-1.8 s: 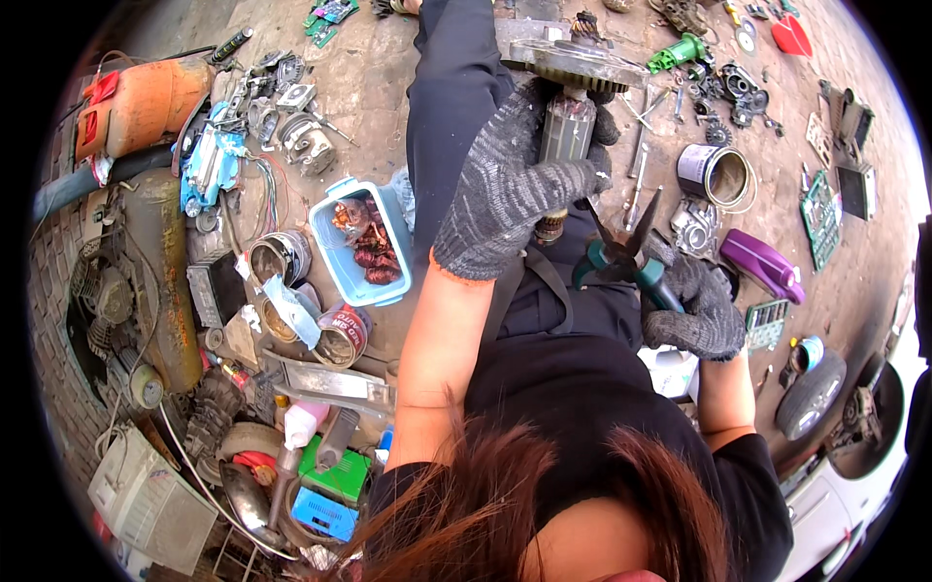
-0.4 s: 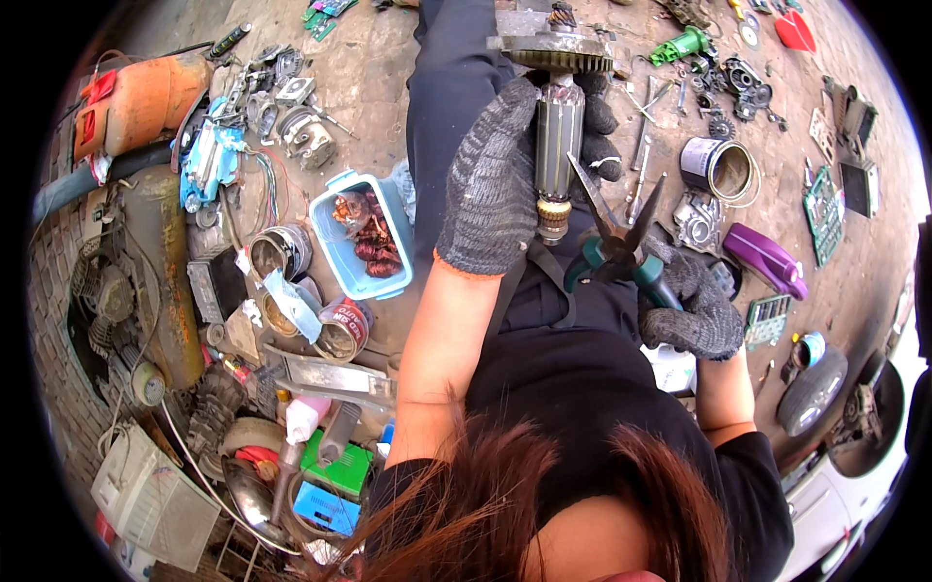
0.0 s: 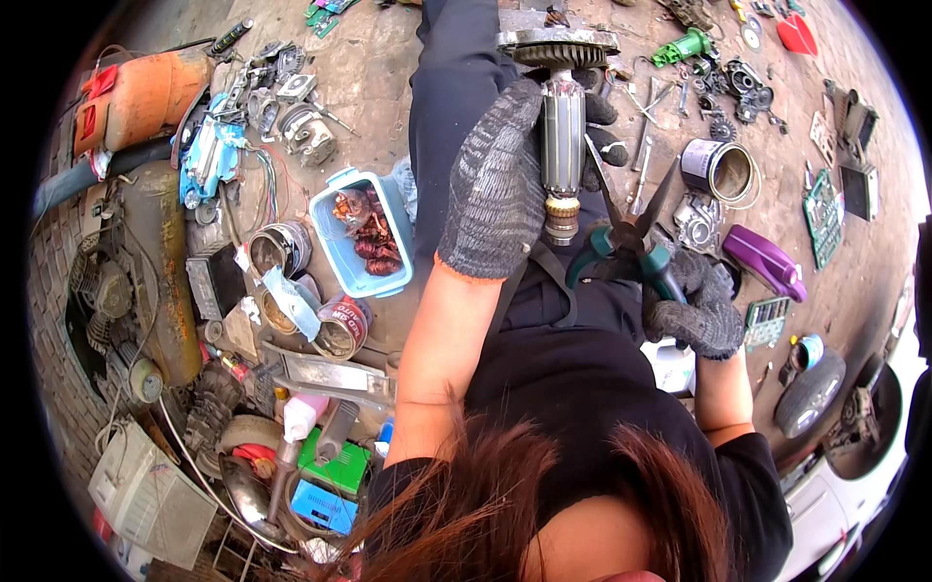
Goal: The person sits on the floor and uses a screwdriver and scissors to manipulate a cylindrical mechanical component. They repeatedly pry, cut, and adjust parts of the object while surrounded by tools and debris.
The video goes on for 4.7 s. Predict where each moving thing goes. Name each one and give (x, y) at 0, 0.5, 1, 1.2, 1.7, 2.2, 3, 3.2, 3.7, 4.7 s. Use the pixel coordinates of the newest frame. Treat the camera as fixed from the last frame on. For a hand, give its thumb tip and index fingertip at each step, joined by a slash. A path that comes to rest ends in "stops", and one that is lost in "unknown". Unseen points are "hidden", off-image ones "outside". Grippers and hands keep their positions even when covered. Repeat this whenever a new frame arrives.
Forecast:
metal motor armature with fan and end plate: (562, 119) (554, 125) (546, 132) (546, 135) (547, 151) (571, 164) (587, 186) (588, 186) (589, 189) (591, 205)
long-nose pliers with dark green handles: (626, 240) (629, 234) (627, 230) (625, 228) (626, 222) (627, 204) (620, 213) (622, 213) (622, 215) (636, 235)
left hand: (507, 93)/(552, 80) (527, 104)/(562, 91) (513, 115)/(539, 96) (521, 118)/(548, 96) (542, 138)/(533, 101) (570, 153)/(557, 110) (585, 181)/(576, 153) (585, 184)/(578, 151) (593, 189)/(581, 153) (596, 246)/(577, 166)
right hand: (646, 321)/(651, 300) (644, 311)/(651, 299) (644, 311)/(651, 306) (640, 311)/(648, 306) (632, 305)/(626, 295) (617, 271)/(606, 259) (612, 272)/(593, 246) (617, 268)/(595, 250) (615, 272)/(592, 256) (620, 316)/(616, 272)

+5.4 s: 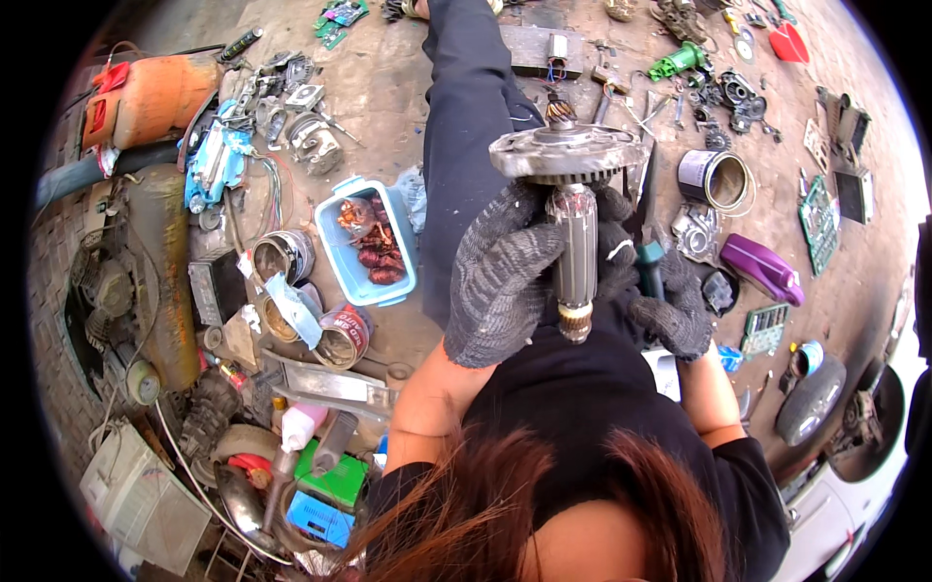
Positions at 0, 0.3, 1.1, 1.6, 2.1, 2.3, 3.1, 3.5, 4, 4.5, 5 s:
metal motor armature with fan and end plate: (572, 211) (558, 220) (532, 230) (535, 227) (532, 210) (535, 201) (503, 157) (493, 151) (493, 145) (527, 163) (490, 222)
long-nose pliers with dark green handles: (645, 236) (637, 254) (640, 278) (639, 278) (629, 256) (630, 216) (641, 231) (635, 223) (635, 223) hidden hidden
scissors with orange loop handles: hidden hidden hidden hidden hidden (594, 173) (594, 173) (594, 173) (592, 174) (667, 132) (557, 216)
left hand: (556, 224)/(567, 168) (535, 228)/(573, 182) (497, 231)/(566, 193) (507, 235)/(558, 197) (543, 206)/(560, 202) (546, 201)/(556, 201) (500, 134)/(519, 142) (491, 131)/(509, 134) (494, 124)/(510, 132) (550, 157)/(545, 145) (547, 246)/(522, 201)
right hand: (627, 311)/(620, 287) (626, 326)/(621, 275) (634, 352)/(611, 287) (629, 358)/(613, 295) (629, 318)/(618, 289) (631, 264)/(621, 258) (598, 225)/(613, 215) (574, 215)/(588, 205) (570, 215)/(580, 211) (630, 178)/(634, 162) (573, 254)/(573, 214)

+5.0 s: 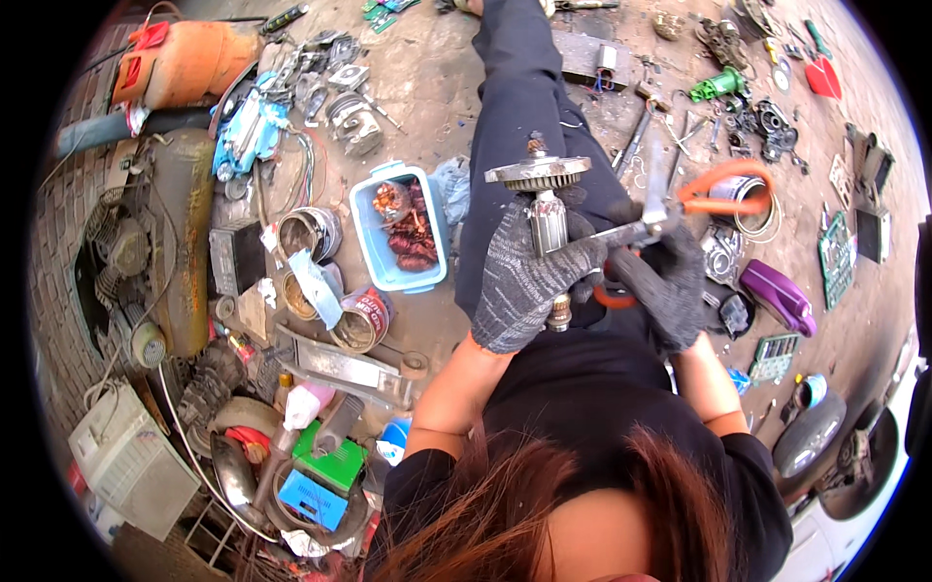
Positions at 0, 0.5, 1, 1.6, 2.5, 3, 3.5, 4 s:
metal motor armature with fan and end plate: (546, 221) (516, 219) (519, 215) (507, 220) (511, 213) (509, 219) (501, 212) (501, 218)
scissors with orange loop handles: (655, 221) (614, 281) (616, 262) (613, 265) (614, 261) (602, 271) (603, 278) (602, 280)
left hand: (600, 250)/(577, 204) (569, 268)/(529, 204) (561, 253)/(527, 205) (558, 239)/(517, 200) (560, 242)/(531, 196) (557, 250)/(525, 206) (561, 246)/(530, 198) (554, 256)/(525, 206)
right hand: (618, 260)/(622, 222) (627, 263)/(611, 231) (626, 235)/(595, 214) (616, 239)/(591, 221) (632, 221)/(591, 212) (606, 255)/(591, 229) (603, 264)/(588, 226) (605, 269)/(590, 230)

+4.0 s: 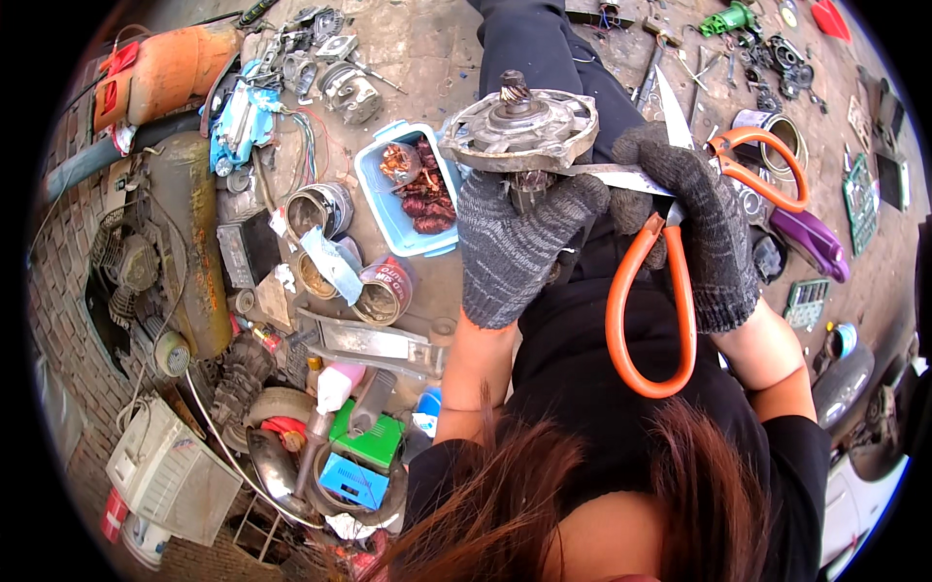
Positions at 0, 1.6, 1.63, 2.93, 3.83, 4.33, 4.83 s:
metal motor armature with fan and end plate: (524, 151) (532, 154) (533, 154) (548, 164) (549, 157) (554, 152) (556, 168)
left hand: (591, 189)/(551, 136) (610, 209)/(558, 126) (610, 211)/(557, 128) (613, 220)/(576, 136) (608, 186)/(582, 140) (626, 190)/(588, 133) (624, 208)/(590, 154)
right hand: (651, 203)/(630, 158) (643, 230)/(638, 168) (645, 228)/(639, 166) (660, 153)/(606, 159) (646, 158)/(623, 148) (676, 156)/(646, 140) (662, 157)/(645, 159)

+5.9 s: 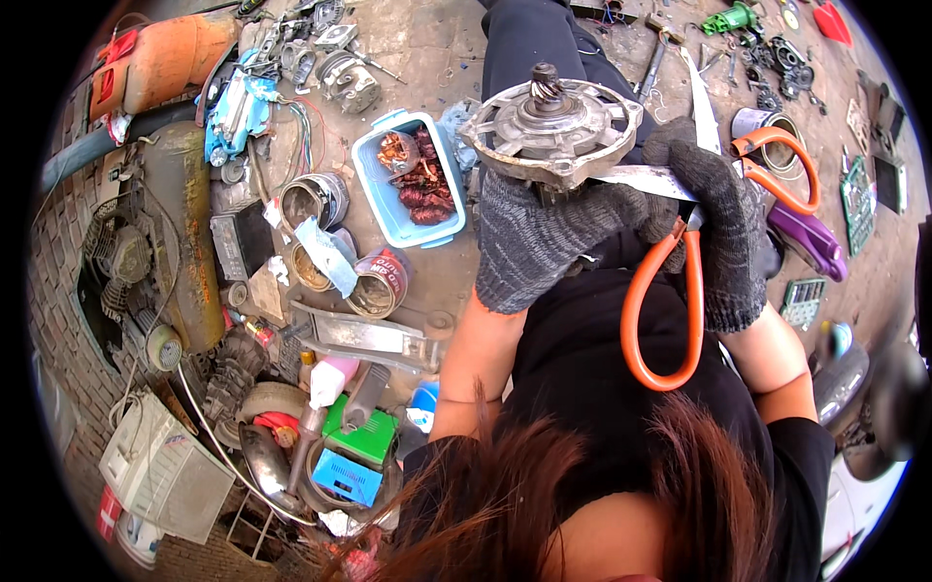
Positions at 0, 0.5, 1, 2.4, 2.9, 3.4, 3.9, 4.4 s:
metal motor armature with fan and end plate: (555, 148) (547, 137) (549, 141) (564, 121) (584, 108) (576, 106) (624, 88) (644, 122)
long-nose pliers with dark green handles: hidden hidden hidden (725, 165) (725, 165) (725, 192) hidden hidden
scissors with orange loop handles: (705, 196) (703, 202) (709, 200) (674, 161) stops
left hand: (627, 205)/(575, 127) (622, 177)/(585, 126) (619, 186)/(584, 136) (568, 100)/(572, 108) (583, 87)/(586, 93) (586, 79)/(589, 84) (625, 74)/(630, 72) (675, 144)/(656, 111)
right hand: (659, 216)/(663, 155) (664, 199)/(656, 151) (684, 179)/(656, 152) (656, 186)/(662, 183) (654, 193)/(659, 201) (664, 195)/(667, 198) (716, 198)/(703, 157) (729, 222)/(720, 181)

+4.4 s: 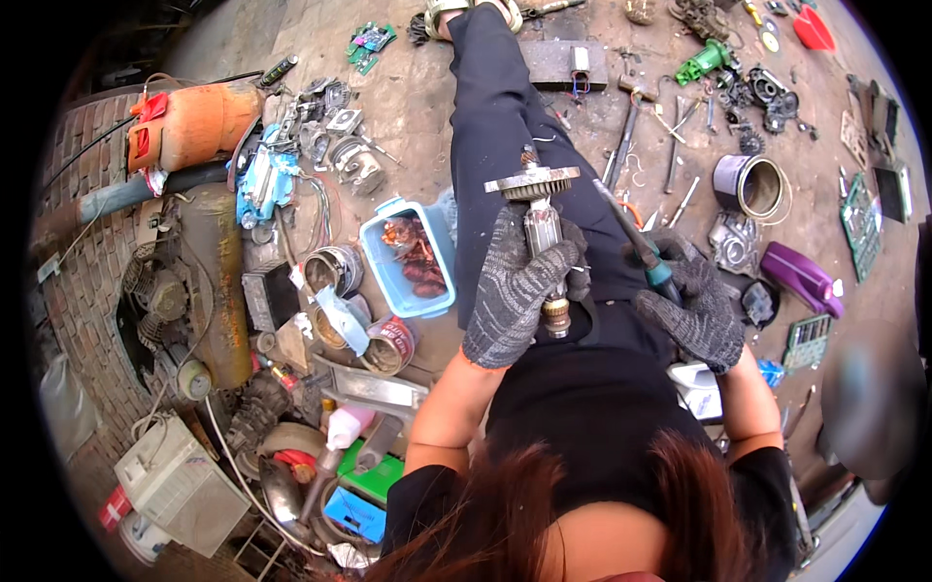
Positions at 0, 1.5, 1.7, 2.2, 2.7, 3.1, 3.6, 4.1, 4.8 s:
metal motor armature with fan and end plate: (543, 230) (526, 232) (536, 224) (543, 219) (516, 211) (511, 203) (544, 90) (471, 66) (543, 152)
long-nose pliers with dark green handles: (647, 255) (610, 274) (611, 268) (604, 274) (594, 276) (585, 298) (585, 297) (700, 282) (694, 269)
left hand: (569, 246)/(558, 215) (503, 231)/(533, 215) (511, 227)/(543, 200) (511, 214)/(567, 205) (498, 209)/(512, 195) (504, 201)/(513, 186) (523, 53)/(548, 68) (433, 41)/(479, 31) (501, 125)/(562, 111)
right hand: (640, 304)/(637, 263) (597, 326)/(589, 328) (601, 321)/(601, 300) (601, 315)/(599, 276) (582, 304)/(591, 267) (578, 300)/(588, 281) (600, 247)/(586, 258) (709, 284)/(694, 278) (707, 258)/(695, 287)

